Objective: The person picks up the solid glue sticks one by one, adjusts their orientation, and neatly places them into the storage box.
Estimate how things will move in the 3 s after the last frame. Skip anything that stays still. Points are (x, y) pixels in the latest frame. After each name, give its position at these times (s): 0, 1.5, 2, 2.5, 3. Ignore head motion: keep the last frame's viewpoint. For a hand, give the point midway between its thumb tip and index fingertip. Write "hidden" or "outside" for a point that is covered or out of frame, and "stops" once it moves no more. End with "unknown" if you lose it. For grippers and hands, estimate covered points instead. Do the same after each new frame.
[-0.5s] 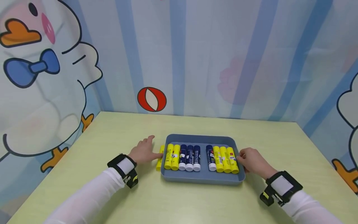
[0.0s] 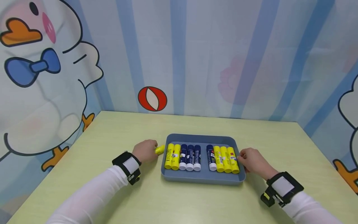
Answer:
yellow glue stick: (157, 151) (190, 140) (204, 149) (205, 154) hidden
left hand: (159, 149) (193, 131) (205, 140) (207, 143) unknown

